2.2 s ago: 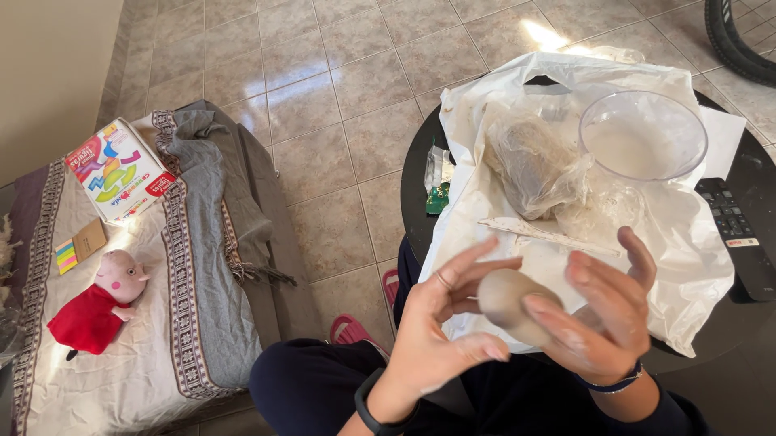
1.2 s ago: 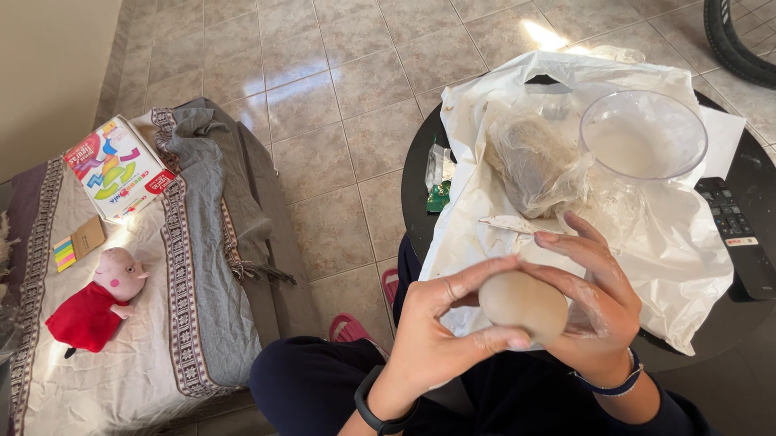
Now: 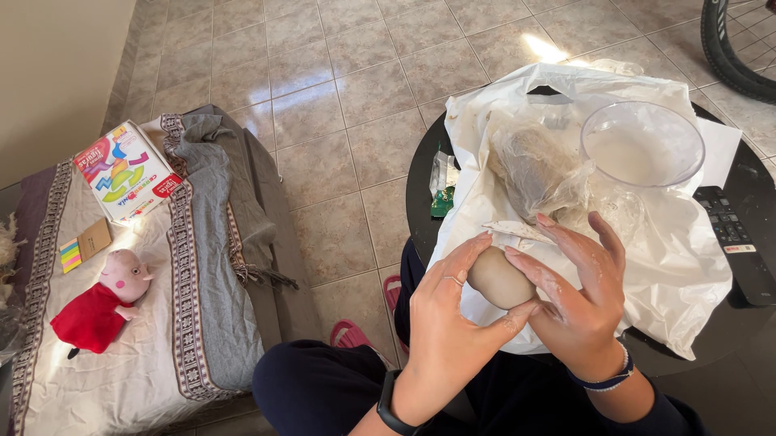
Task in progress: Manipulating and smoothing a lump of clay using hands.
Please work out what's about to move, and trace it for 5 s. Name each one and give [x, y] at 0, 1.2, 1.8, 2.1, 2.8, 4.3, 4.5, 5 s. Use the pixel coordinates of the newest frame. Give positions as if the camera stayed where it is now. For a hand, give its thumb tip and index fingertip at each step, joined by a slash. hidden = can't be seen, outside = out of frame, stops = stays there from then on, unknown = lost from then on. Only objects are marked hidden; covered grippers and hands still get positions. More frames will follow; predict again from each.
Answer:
smooth rounded lump of clay: [501, 279] [489, 286] [501, 293] [517, 260] [491, 280] [511, 285] [510, 282] [492, 266]
left hand: [533, 306]/[485, 236] [528, 319]/[458, 255] [540, 319]/[489, 276] [546, 307]/[506, 232] [496, 291]/[488, 243] [516, 313]/[511, 245] [517, 306]/[503, 246] [509, 279]/[472, 237]
right hand: [512, 275]/[510, 251] [512, 314]/[489, 257] [582, 289]/[494, 264] [546, 281]/[511, 236] [484, 301]/[499, 260] [531, 315]/[511, 254] [531, 306]/[500, 242] [507, 321]/[505, 253]

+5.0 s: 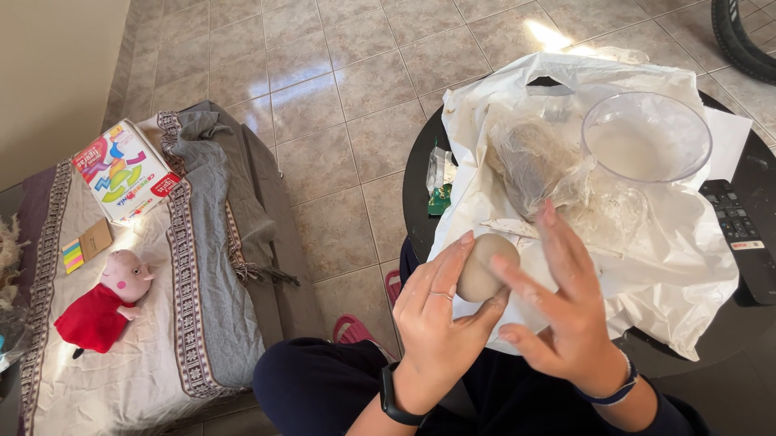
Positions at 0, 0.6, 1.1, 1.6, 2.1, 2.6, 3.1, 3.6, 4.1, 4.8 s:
smooth rounded lump of clay: [487, 268] [488, 263] [511, 286] [582, 272] [662, 265] [637, 269] [645, 269] [646, 274] [630, 279] [654, 281]
left hand: [505, 280]/[465, 240] [496, 286]/[467, 234] [515, 309]/[505, 258] [597, 298]/[589, 248] [686, 283]/[693, 259] [653, 271]/[634, 236] [675, 299]/[663, 250] [697, 311]/[689, 266] [676, 301]/[668, 259] [695, 311]/[663, 248]
right hand: [503, 324]/[500, 255] [515, 321]/[501, 251] [527, 316]/[522, 242] [592, 279]/[572, 236] [651, 269]/[641, 224] [630, 302]/[646, 254] [695, 291]/[653, 225] [668, 275]/[634, 233] [636, 289]/[618, 235] [648, 299]/[668, 255]

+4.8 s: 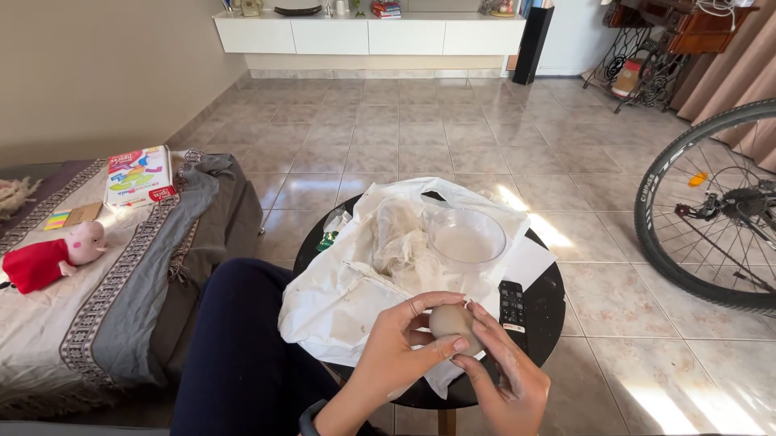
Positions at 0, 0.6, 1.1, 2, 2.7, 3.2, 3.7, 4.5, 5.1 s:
smooth rounded lump of clay: [456, 329] [462, 337] [468, 338] [478, 335] [474, 332] [472, 327] [466, 328] [483, 333] [361, 248]
left hand: [461, 345]/[461, 300] [470, 362]/[475, 330] [479, 365]/[478, 327] [475, 362]/[481, 299] [480, 361]/[482, 316] [476, 351]/[477, 310] [470, 336]/[467, 291] [469, 325]/[488, 311] [345, 250]/[363, 223]
right hand: [461, 354]/[477, 319] [506, 333]/[471, 313] [488, 357]/[484, 318] [475, 360]/[512, 338] [513, 331]/[470, 314] [487, 346]/[488, 309] [470, 349]/[483, 323] [494, 338]/[503, 309] [450, 240]/[447, 222]

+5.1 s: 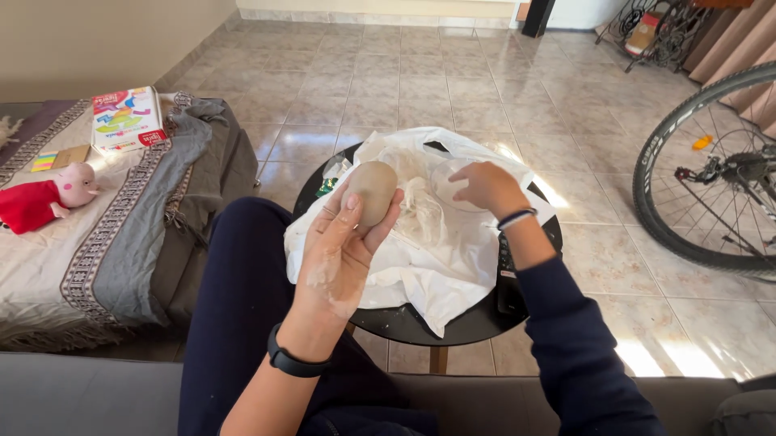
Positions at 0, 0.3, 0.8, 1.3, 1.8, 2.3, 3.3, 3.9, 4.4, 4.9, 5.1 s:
smooth rounded lump of clay: [370, 194] [358, 193] [353, 195] [346, 190] [347, 190] [350, 191] [351, 187] [357, 190] [359, 190] stops
left hand: [353, 195]/[371, 168] [340, 196]/[357, 169] [332, 195]/[355, 176] [324, 189]/[349, 172] [325, 190]/[349, 171] [327, 191]/[351, 172] [326, 187]/[353, 172] [333, 186]/[358, 168] [334, 186]/[362, 169] [339, 189]/[364, 168] [341, 192]/[366, 173]
right hand: [454, 196]/[452, 178] [456, 201]/[450, 195] [449, 168]/[456, 190] [487, 119]/[452, 172] [443, 191]/[455, 189] [445, 193]/[454, 195] [456, 146]/[453, 165] [443, 189]/[455, 187] [448, 191]/[453, 196] [453, 194]/[450, 194] [452, 193]/[448, 191]

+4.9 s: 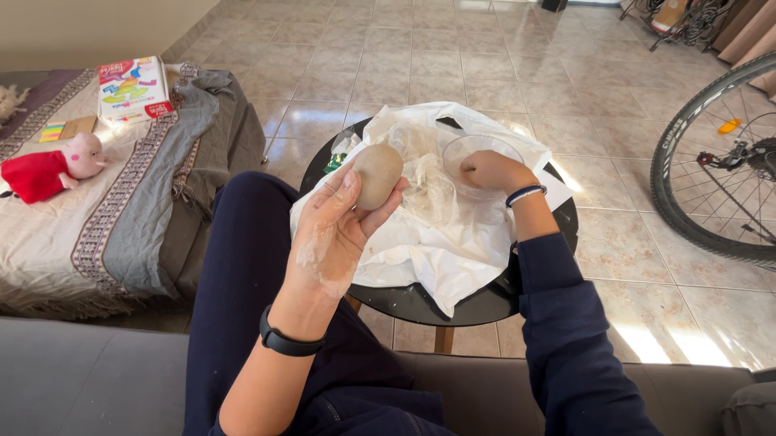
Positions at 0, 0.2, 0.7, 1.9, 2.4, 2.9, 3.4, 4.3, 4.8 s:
smooth rounded lump of clay: [376, 176] [378, 178] [378, 178] [385, 179] [387, 180] stops
left hand: [353, 171]/[379, 150] [355, 175]/[381, 155] [356, 174]/[380, 154] [363, 173]/[386, 153] [364, 174]/[386, 154] [365, 178]/[385, 156] stops
right hand: [468, 179]/[465, 179] [468, 178]/[463, 176] [456, 149]/[472, 173] [552, 92]/[466, 104] [552, 89]/[461, 98] [549, 94]/[478, 86] [491, 118]/[467, 118] [465, 175]/[468, 179] [464, 174]/[459, 175]

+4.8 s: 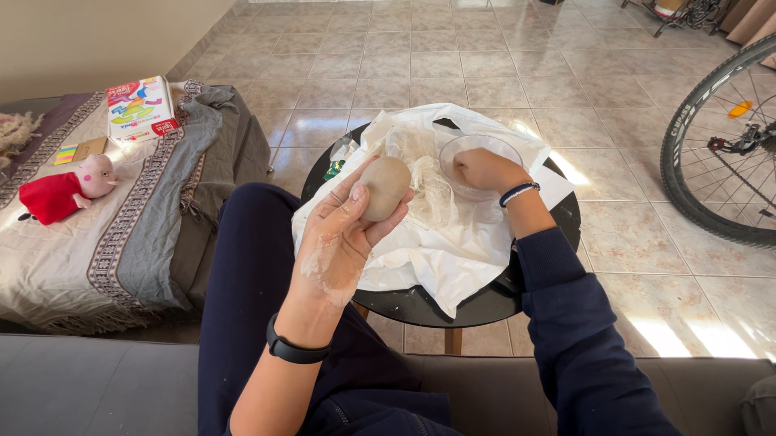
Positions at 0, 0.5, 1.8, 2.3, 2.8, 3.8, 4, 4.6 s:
smooth rounded lump of clay: [384, 188] [386, 189] [383, 182] [383, 183] [380, 180] [433, 153] [434, 137] [371, 180]
left hand: [362, 185]/[381, 158] [366, 187]/[382, 158] [360, 179]/[379, 152] [362, 180]/[379, 154] [358, 178]/[376, 151] [344, 165]/[421, 164] [365, 154]/[419, 153] [335, 144]/[348, 138]
right hand: [463, 172]/[458, 174] [466, 176]/[466, 176] [540, 85]/[478, 132] [536, 85]/[468, 90] [504, 98]/[471, 96] [430, 127]/[425, 149] [472, 69]/[451, 109] [472, 94]/[435, 104]

